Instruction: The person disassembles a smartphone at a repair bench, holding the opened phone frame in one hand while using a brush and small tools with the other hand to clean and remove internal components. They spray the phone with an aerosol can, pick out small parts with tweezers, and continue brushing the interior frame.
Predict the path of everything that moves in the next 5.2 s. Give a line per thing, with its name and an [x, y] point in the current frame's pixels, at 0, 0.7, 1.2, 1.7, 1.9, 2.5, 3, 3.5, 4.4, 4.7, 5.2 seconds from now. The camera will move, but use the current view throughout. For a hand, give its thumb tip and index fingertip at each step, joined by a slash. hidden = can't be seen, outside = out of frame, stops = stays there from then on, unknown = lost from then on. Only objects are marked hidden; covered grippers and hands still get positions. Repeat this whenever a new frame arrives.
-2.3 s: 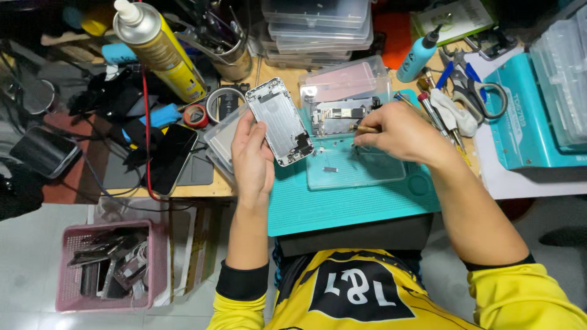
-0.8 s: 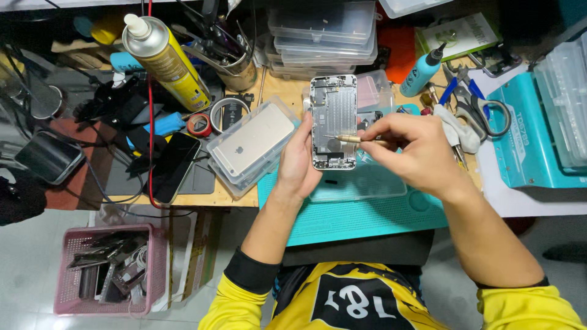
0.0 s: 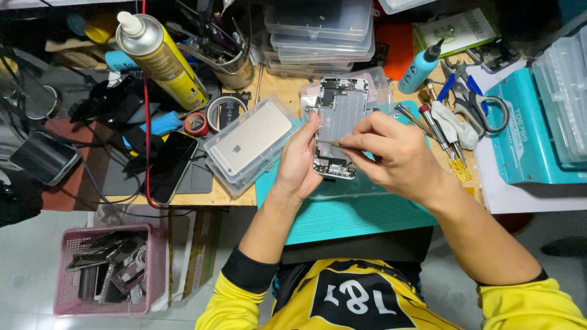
opened silver phone frame: [340, 126] [342, 125] [344, 126] [330, 116] [330, 118] [343, 117] [345, 116] [346, 118] [318, 116] [326, 119] [332, 120]
gold precision screwdriver: [353, 147] [353, 147] [355, 148] [370, 120] [367, 134] [366, 138] [395, 134] [373, 139] [386, 138] [344, 141] [338, 143]
left hand: [310, 116]/[335, 112] [311, 114]/[336, 109] [313, 114]/[337, 109] [304, 109]/[334, 99] [304, 111]/[333, 102] [319, 110]/[340, 102] [325, 108]/[352, 106] [326, 110]/[350, 106] [293, 111]/[324, 101] [298, 112]/[323, 104] [304, 116]/[322, 108]
right hand: [348, 154]/[343, 143] [348, 153]/[343, 142] [350, 154]/[349, 144] [376, 123]/[370, 113] [360, 149]/[361, 129] [358, 149]/[363, 141] [386, 147]/[389, 145] [366, 147]/[374, 142] [379, 143]/[374, 131] [342, 147]/[335, 133] [341, 152]/[336, 142]

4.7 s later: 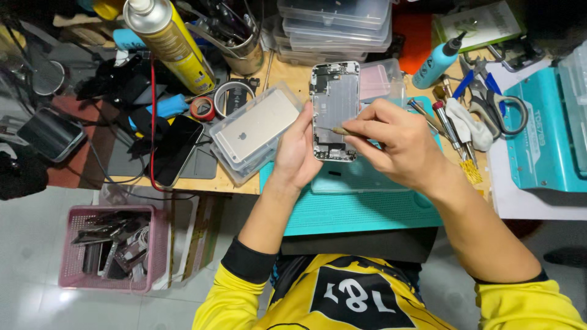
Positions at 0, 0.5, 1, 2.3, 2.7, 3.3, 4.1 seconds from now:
opened silver phone frame: [335, 111] [341, 112] [355, 101] [355, 104] [351, 102] [358, 105] [359, 108]
gold precision screwdriver: [352, 134] [347, 136] [360, 127] [360, 132] [360, 131] [374, 132] [375, 129]
left hand: [307, 102]/[333, 95] [313, 106]/[332, 99] [324, 92]/[344, 87] [326, 95]/[349, 90] [324, 95]/[348, 93] [333, 96]/[358, 93] [334, 101]/[359, 99]
right hand: [350, 140]/[344, 125] [348, 145]/[344, 134] [360, 133]/[357, 120] [354, 138]/[355, 127] [350, 138]/[353, 123] [363, 136]/[365, 128] [367, 129]/[364, 137]

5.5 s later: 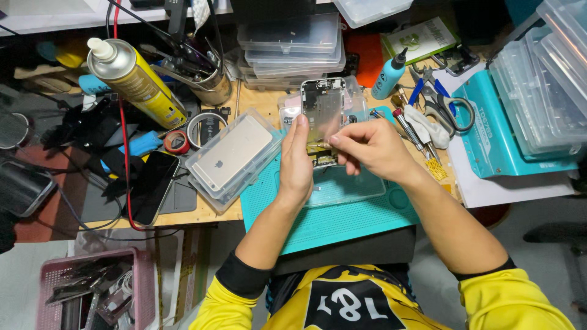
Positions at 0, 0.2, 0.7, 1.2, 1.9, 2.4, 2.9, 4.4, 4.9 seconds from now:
opened silver phone frame: [323, 122] [321, 120] [320, 121] [322, 118] [323, 117] [324, 116] [327, 114] [245, 145] [253, 138]
gold precision screwdriver: [340, 142] [346, 145] [339, 143] [347, 144] [341, 141] [345, 141] [349, 142] [342, 142] [357, 139]
left hand: [300, 117]/[324, 112] [298, 117]/[321, 112] [297, 119]/[319, 117] [299, 115]/[321, 113] [300, 114]/[321, 113] [300, 113]/[320, 110] [305, 113]/[328, 109] [223, 152]/[235, 136] [229, 144]/[245, 129]
right hand: [336, 139]/[332, 150] [332, 147]/[328, 143] [333, 142]/[329, 150] [334, 145]/[328, 143] [335, 141]/[330, 145] [337, 142]/[330, 138] [340, 144]/[333, 140] [349, 144]/[344, 136] [360, 145]/[356, 136]

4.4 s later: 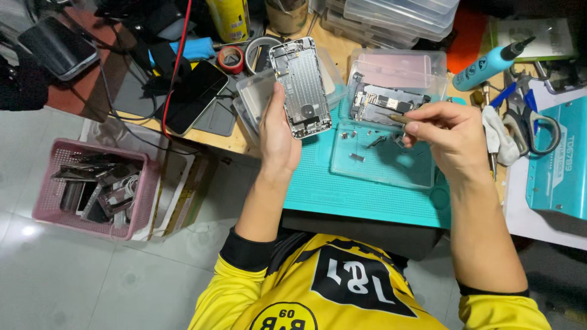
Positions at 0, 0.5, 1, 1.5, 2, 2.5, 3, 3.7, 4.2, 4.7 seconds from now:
opened silver phone frame: [300, 88] [311, 83] [315, 85] [331, 78] [340, 81] [368, 79] [402, 91] [403, 95] [402, 93] [398, 93]
gold precision screwdriver: [405, 120] [421, 123] [409, 118] [402, 121] [389, 116] [465, 108] [413, 132] [404, 137] stops
left hand: [275, 87]/[292, 75] [285, 81]/[306, 70] [289, 80]/[313, 70] [302, 67]/[339, 62] [311, 68]/[351, 67] [342, 63]/[383, 66] [377, 70]/[415, 79] [375, 78]/[409, 80] [375, 75]/[411, 79] [370, 74]/[407, 76]
right hand: [412, 125]/[411, 115] [422, 130]/[422, 119] [395, 121]/[392, 116] [397, 118]/[393, 124] [381, 117]/[386, 122] [471, 101]/[463, 101] [411, 136]/[413, 127] [398, 142]/[406, 131] [399, 143]/[404, 130] [396, 140]/[401, 128]

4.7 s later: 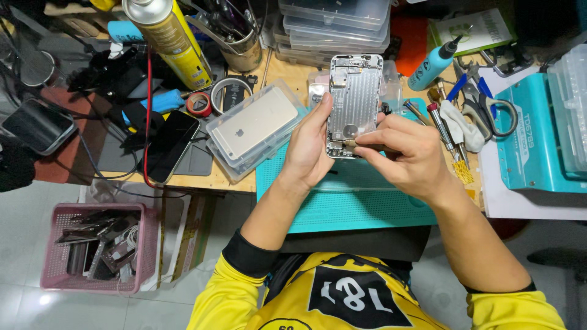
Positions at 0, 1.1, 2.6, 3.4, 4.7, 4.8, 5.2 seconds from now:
opened silver phone frame: [354, 106] [353, 105] [351, 106] [351, 103] [374, 101] stops
gold precision screwdriver: [364, 145] [360, 141] [366, 143] [369, 141] [387, 137] [394, 137] [397, 136]
left hand: [325, 95]/[359, 90] [325, 97]/[358, 94] [323, 99]/[350, 97] [324, 97]/[349, 95] [348, 90]/[372, 88] [348, 92]/[373, 88] [351, 89]/[377, 90]
right hand: [360, 151]/[362, 138] [357, 146]/[357, 137] [360, 149]/[359, 136] [360, 144]/[365, 136] [380, 135]/[379, 138] [382, 136]/[380, 135] [384, 137]/[384, 134]

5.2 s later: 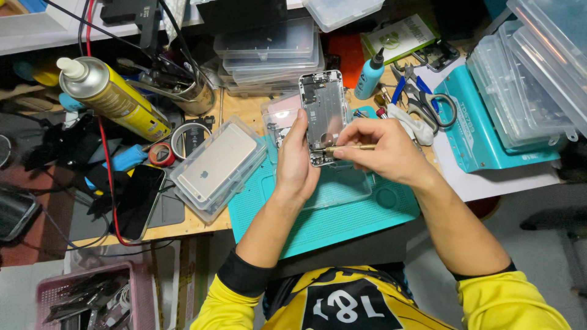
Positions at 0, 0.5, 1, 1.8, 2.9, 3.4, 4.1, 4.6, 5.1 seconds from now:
opened silver phone frame: [325, 117] [324, 117] [321, 116] [322, 117] [319, 118] [281, 123] [245, 139] [253, 132] [290, 115]
gold precision screwdriver: [350, 148] [342, 147] [349, 148] [344, 148] [350, 150] [365, 128] [341, 130] [341, 128] [349, 115]
left hand: [299, 113]/[324, 108] [299, 112]/[322, 108] [297, 113]/[319, 106] [296, 113]/[320, 106] [292, 114]/[323, 105] [258, 127]/[279, 113] [232, 151]/[237, 131] [237, 148]/[244, 131] [275, 138]/[288, 119]
right hand: [338, 151]/[339, 148] [338, 148]/[338, 148] [336, 150]/[338, 148] [336, 149]/[336, 152] [339, 153]/[336, 150] [362, 131]/[362, 125] [335, 129]/[330, 134] [338, 123]/[332, 132] [333, 122]/[328, 121]

